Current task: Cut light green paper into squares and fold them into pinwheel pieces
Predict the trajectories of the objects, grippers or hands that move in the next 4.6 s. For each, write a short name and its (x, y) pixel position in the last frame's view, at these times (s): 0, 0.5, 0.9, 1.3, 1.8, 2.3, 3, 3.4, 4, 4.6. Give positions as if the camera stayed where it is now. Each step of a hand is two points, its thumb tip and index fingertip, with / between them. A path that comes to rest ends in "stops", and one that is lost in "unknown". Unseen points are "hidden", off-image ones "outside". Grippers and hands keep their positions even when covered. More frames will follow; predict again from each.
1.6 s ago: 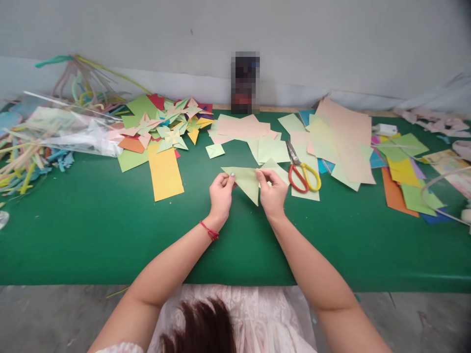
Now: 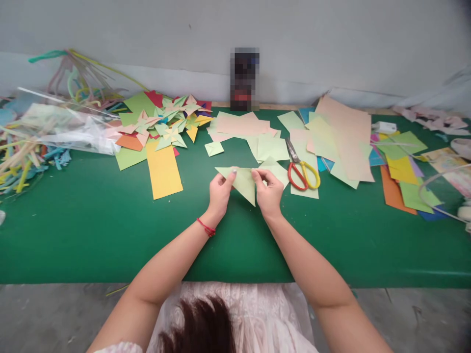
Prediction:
light green folded paper: (244, 181) (245, 181) (246, 181) (244, 179) (246, 180) (250, 175) (252, 171) (245, 183) (246, 183) (252, 185)
left hand: (233, 171)/(236, 169) (249, 181)/(249, 178) (252, 188)/(252, 183) (251, 182)/(253, 188) (259, 192)/(256, 195) (259, 194)/(258, 191) (260, 193)/(256, 194) (254, 186)/(248, 181) (228, 169)/(238, 167) (243, 182)/(245, 172)
right hand: (255, 171)/(252, 173) (256, 171)/(253, 173) (258, 171)/(255, 173) (256, 171)/(253, 172) (259, 171)/(255, 172) (264, 167)/(262, 167) (269, 165)/(265, 165) (257, 171)/(255, 173) stops

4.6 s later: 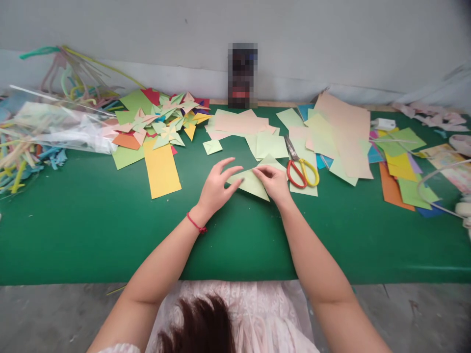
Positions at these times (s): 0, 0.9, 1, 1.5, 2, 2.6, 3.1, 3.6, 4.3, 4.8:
light green folded paper: (250, 183) (242, 181) (241, 181) (241, 178) (242, 177) (242, 178) (240, 178) (241, 179) (241, 180) (240, 176)
left hand: (241, 181)/(243, 170) (233, 190)/(241, 187) (232, 190)/(241, 188) (232, 186)/(236, 185) (235, 182)/(237, 179) (234, 181)/(238, 179) (240, 195)/(247, 186) (246, 203)/(244, 186) (240, 202)/(233, 183) (228, 186)/(228, 186)
right hand: (254, 171)/(252, 172) (249, 178)/(243, 173) (249, 190)/(247, 183) (252, 185)/(251, 185) (251, 181)/(254, 179) (253, 179)/(254, 182) (251, 181)/(253, 181) (258, 183)/(254, 181) (261, 183)/(256, 183) (251, 182)/(248, 173)

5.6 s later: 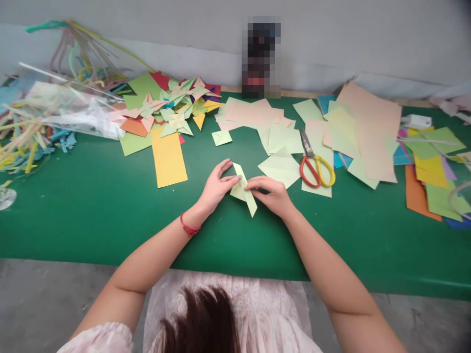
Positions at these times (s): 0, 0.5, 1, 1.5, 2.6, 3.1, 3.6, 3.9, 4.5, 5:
light green folded paper: (244, 189) (242, 187) (242, 187) (242, 181) (243, 179) (248, 173) (253, 158) stops
left hand: (241, 176)/(234, 160) (243, 181)/(237, 183) (244, 181)/(237, 184) (243, 181)/(240, 182) (246, 187)/(246, 178) (249, 185)/(249, 181) (253, 168)/(251, 170) (253, 167)/(251, 168) (251, 168)/(251, 166) (246, 164)/(243, 166)
right hand: (251, 190)/(245, 190) (253, 191)/(243, 193) (253, 192)/(246, 192) (250, 187)/(253, 190) (252, 183)/(253, 184) (254, 180)/(257, 183) (255, 166)/(259, 169) (252, 161)/(256, 164) (257, 164)/(258, 168) (256, 164)/(258, 168)

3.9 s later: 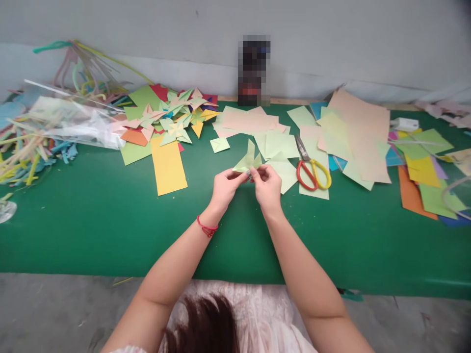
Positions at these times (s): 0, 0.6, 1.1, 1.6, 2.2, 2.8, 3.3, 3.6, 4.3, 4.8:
light green folded paper: (249, 160) (251, 162) (251, 161) (249, 163) (246, 165) (247, 166) (244, 167) (243, 168) (245, 165) (252, 162)
left hand: (251, 173)/(249, 174) (249, 173)/(249, 172) (244, 170)/(242, 172) (244, 168)/(246, 167) (247, 173)/(245, 176) (247, 173)/(246, 176) (248, 177)/(246, 175) (246, 178)/(242, 179) (244, 175)/(239, 177) (244, 169)/(246, 171)
right hand: (250, 167)/(254, 170) (255, 170)/(256, 173) (254, 169)/(256, 173) (252, 170)/(253, 173) (248, 173)/(253, 180) (249, 172)/(254, 181) (247, 175)/(253, 181) (247, 174)/(253, 182) (250, 171)/(255, 180) (255, 167)/(261, 178)

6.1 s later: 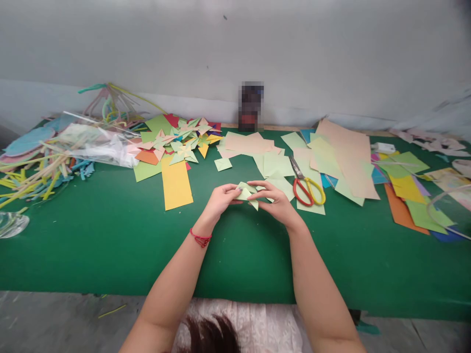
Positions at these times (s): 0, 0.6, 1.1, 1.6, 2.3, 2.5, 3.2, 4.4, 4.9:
left hand: (245, 189)/(246, 188) (248, 194)/(248, 193) (250, 195)/(248, 195) (251, 195)/(249, 196) (252, 193)/(249, 193) (253, 192)/(249, 193) (251, 193)/(248, 194) (253, 194)/(251, 192) (246, 188)/(247, 192)
right hand: (256, 201)/(248, 200) (258, 201)/(249, 199) (253, 207)/(245, 201) (255, 204)/(250, 202) (253, 192)/(258, 193) stops

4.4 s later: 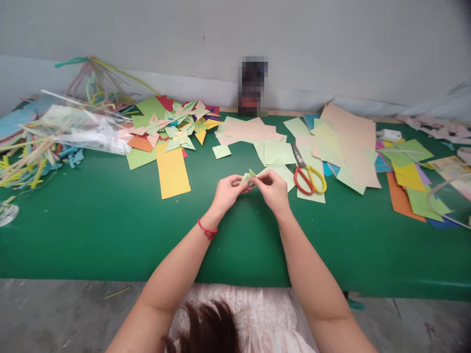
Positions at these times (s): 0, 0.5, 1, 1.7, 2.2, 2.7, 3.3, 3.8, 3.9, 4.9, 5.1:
light green folded paper: (248, 178) (246, 180) (247, 180) (249, 180) (250, 180) (250, 179) (253, 177) (252, 177) (254, 177) (257, 173) (257, 173)
left hand: (253, 182)/(251, 181) (245, 176)/(246, 180) (245, 175)/(245, 181) (247, 176)/(248, 181) (247, 178)/(248, 184) (251, 184)/(250, 184) (252, 181)/(249, 181) (247, 174)/(249, 182) (246, 173)/(249, 182) (251, 178)/(243, 178) (251, 176)/(244, 174)

